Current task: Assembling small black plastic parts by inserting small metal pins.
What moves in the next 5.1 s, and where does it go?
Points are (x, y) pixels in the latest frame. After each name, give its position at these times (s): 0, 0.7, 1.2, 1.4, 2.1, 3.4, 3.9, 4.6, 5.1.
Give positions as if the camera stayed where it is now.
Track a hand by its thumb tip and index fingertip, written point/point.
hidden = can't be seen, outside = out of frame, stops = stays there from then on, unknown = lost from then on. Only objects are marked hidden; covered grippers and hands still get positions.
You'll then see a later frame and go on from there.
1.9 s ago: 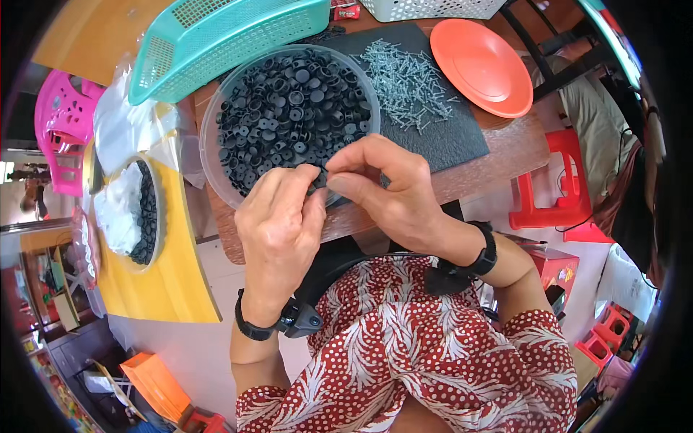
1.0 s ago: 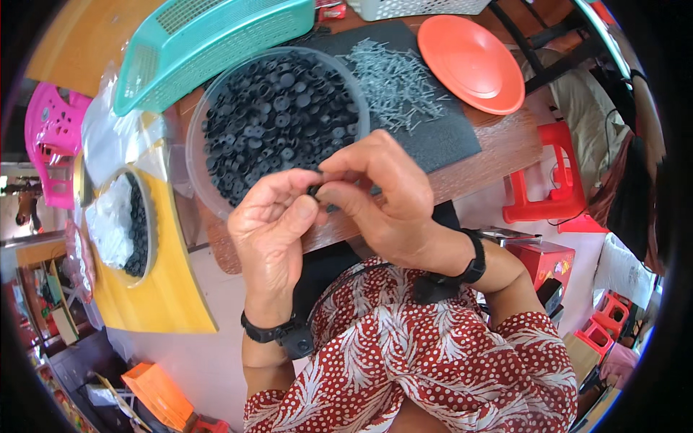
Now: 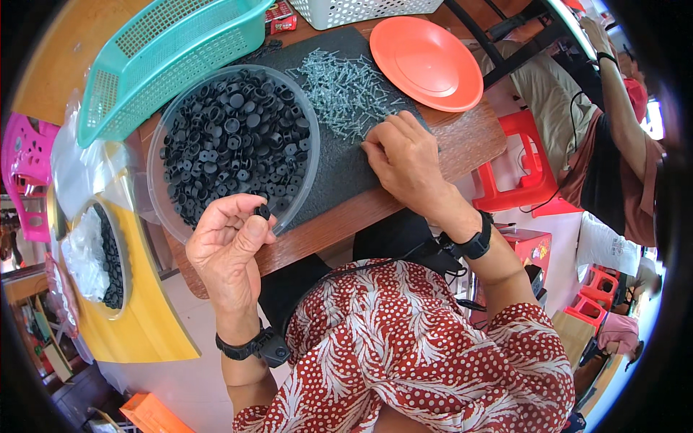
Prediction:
small black plastic cap: (262, 211) (264, 212) (264, 213) (264, 213) (326, 161) (287, 208) (248, 231) (220, 227) (221, 228)
small metal pin: hidden hidden hidden hidden (347, 141) hidden (259, 227) (226, 221) (227, 222)
left hand: (260, 217)/(253, 198) (262, 219)/(254, 200) (264, 219)/(256, 200) (264, 219)/(255, 200) (331, 167)/(320, 149) (292, 215)/(278, 192) (249, 238)/(238, 221) (217, 237)/(212, 221) (218, 237)/(213, 221)
right hand: (370, 148)/(377, 143) (372, 142)/(370, 135) (359, 134)/(360, 126) (353, 138)/(357, 131) (355, 143)/(354, 145) (309, 201)/(308, 197) (286, 212)/(282, 195) (248, 182)/(235, 176) (240, 187)/(240, 178)

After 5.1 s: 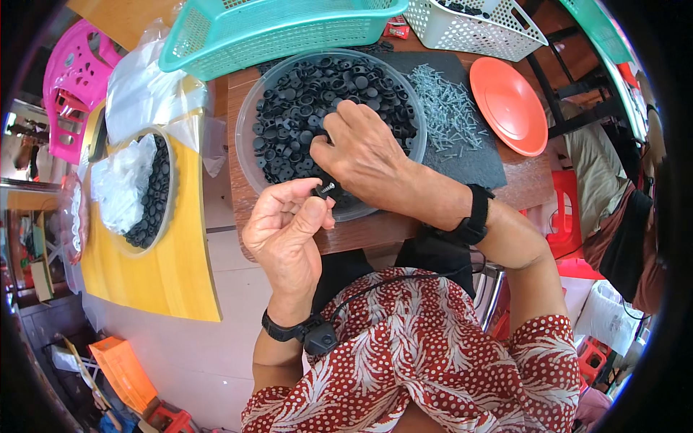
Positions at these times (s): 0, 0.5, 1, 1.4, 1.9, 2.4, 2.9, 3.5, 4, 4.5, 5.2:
small black plastic cap: (319, 192) (321, 191) (322, 189) (320, 191) (301, 175) (293, 179) (320, 186) (339, 189) (356, 195) (362, 196) (366, 195)
small metal pin: (328, 187) (330, 187) (331, 185) (329, 186) (308, 168) (300, 172) (329, 183) (349, 188) (365, 193) hidden hidden
round black plastic cup: hidden hidden hidden hidden hidden hidden (339, 182) (368, 177) (375, 186) (371, 190) (370, 191)
left hand: (318, 198)/(309, 183) (316, 198)/(307, 181) (317, 196)/(310, 179) (314, 196)/(308, 180) (300, 178)/(295, 164) (288, 183)/(284, 171) (318, 192)/(310, 175) (336, 196)/(326, 176) (361, 206)/(340, 182) (369, 204)/(353, 187) (379, 208)/(357, 180)
right hand: (335, 162)/(337, 154) (332, 174)/(335, 165) (333, 171)/(336, 164) (338, 162)/(337, 153) (360, 161)/(356, 147) (341, 173)/(340, 166) (351, 191)/(348, 174) (377, 191)/(370, 166) (388, 192)/(375, 171) (384, 195)/(372, 174) (378, 196)/(370, 173)

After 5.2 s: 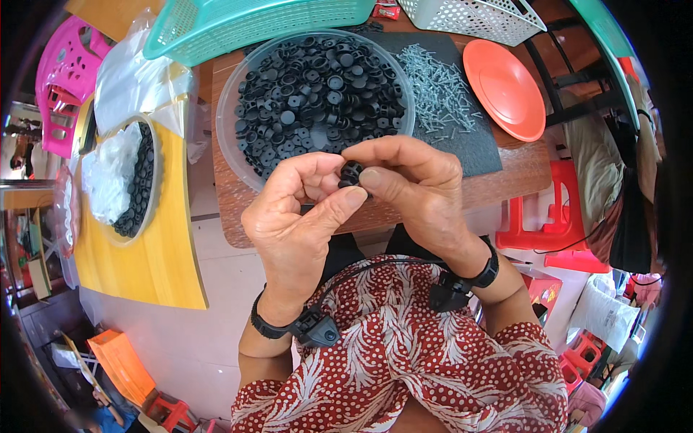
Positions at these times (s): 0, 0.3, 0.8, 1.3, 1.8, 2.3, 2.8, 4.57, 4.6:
small black plastic cap: (348, 176) (350, 178) (356, 179) (357, 179) (361, 181) (362, 183) (365, 188) hidden hidden
round black plastic cup: (352, 172) (355, 175) (360, 176) (361, 175) (363, 176) (363, 178) (368, 184) hidden hidden
left hand: (361, 190)/(338, 160) (363, 195)/(344, 158) (367, 197)/(351, 164) (370, 195)/(355, 166) (374, 192)/(358, 169) (380, 192)/(358, 175) (386, 199)/(357, 178) (324, 162)/(323, 152) (322, 164)/(320, 156)
right hand: (362, 177)/(353, 153) (367, 178)/(358, 160) (374, 176)/(366, 166) (372, 176)/(368, 166) (371, 179)/(372, 170) (373, 180)/(374, 173) (378, 182)/(380, 176) (462, 106)/(464, 99) (460, 114)/(461, 107)

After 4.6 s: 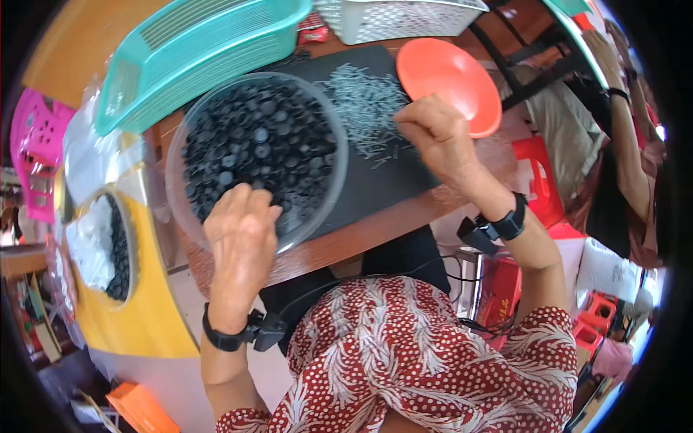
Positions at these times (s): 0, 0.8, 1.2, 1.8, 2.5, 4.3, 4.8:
small metal pin: hidden hidden hidden hidden (380, 183) (365, 200) (307, 207)
left hand: (270, 210)/(266, 205) (270, 215)/(264, 208) (274, 212)/(270, 195) (283, 210)/(276, 203) (368, 192)/(368, 190) (286, 210)/(276, 205) (286, 204)/(283, 202)
right hand: (404, 127)/(403, 120) (394, 167)/(391, 163) (389, 166)/(389, 163) (385, 159)/(387, 149) (379, 166)/(376, 159) (378, 200)/(375, 194) (326, 208)/(327, 202)

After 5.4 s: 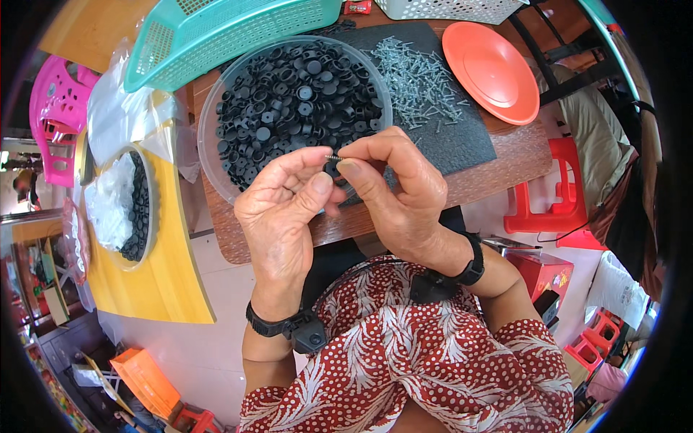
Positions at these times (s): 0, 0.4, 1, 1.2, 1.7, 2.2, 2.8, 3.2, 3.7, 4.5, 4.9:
small black plastic cap: (330, 169) (327, 171) (327, 177) (327, 176) (329, 181) (327, 177) (323, 186) (297, 177) (292, 179) (289, 174) (285, 171)
small metal pin: (334, 158) (341, 169) (338, 175) (338, 177) (339, 180) (336, 177) (318, 176) (307, 175) (303, 177) (300, 171) (293, 166)
left hand: (327, 171)/(323, 152) (325, 179)/(323, 155) (328, 186)/(323, 163) (329, 187)/(323, 163) (329, 187)/(323, 165) (328, 188)/(321, 163) (326, 196)/(320, 174) (301, 184)/(290, 167) (297, 186)/(286, 167) (295, 182)/(283, 164) (289, 177)/(277, 159)
right hand: (346, 167)/(352, 159) (358, 176)/(361, 163) (356, 180)/(361, 178) (356, 180)/(361, 180) (356, 183)/(362, 177) (355, 179)/(357, 177) (340, 185)/(346, 180) (334, 127)/(333, 108) (328, 94)/(317, 86) (319, 106)/(309, 99) (323, 164)/(320, 147)

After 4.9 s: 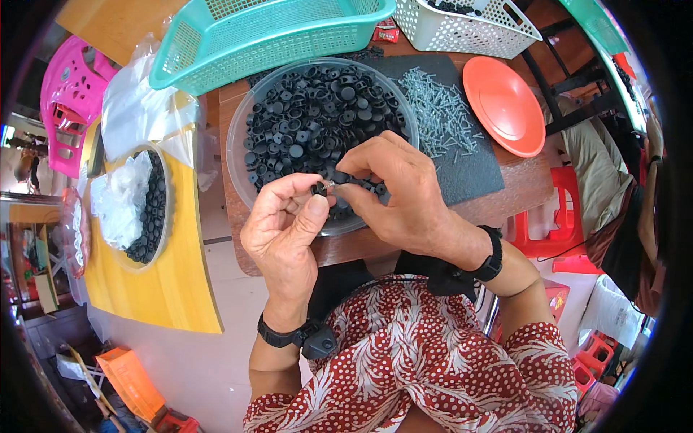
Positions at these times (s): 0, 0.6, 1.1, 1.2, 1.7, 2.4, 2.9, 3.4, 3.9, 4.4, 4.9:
small black plastic cap: (318, 189) (328, 197) (334, 199) (335, 199) (349, 201) (351, 202) (352, 199) (355, 203) (354, 203) stops
small metal pin: (327, 185) (337, 195) (343, 197) (345, 198) (360, 198) hidden hidden hidden hidden hidden hidden
round black plastic cup: (340, 176) (346, 194) (351, 193) (356, 190) (365, 194) (361, 195) (357, 197) stops
left hand: (323, 195)/(311, 177) (329, 205)/(319, 185) (334, 207)/(323, 186) (337, 208)/(325, 185) (354, 211)/(339, 190) (360, 208)/(344, 193) (364, 211)/(345, 190) (369, 216)/(353, 186) (368, 215)/(354, 191) (362, 212)/(350, 187) (367, 212)/(351, 183)
right hand: (351, 186)/(352, 170) (352, 206)/(349, 186) (360, 204)/(358, 185) (364, 202)/(361, 180) (377, 196)/(362, 184) (373, 196)/(359, 186) (366, 194)/(357, 187) (370, 195)/(365, 190) (369, 194)/(363, 194) (369, 193)/(364, 194) (367, 189)/(361, 188)

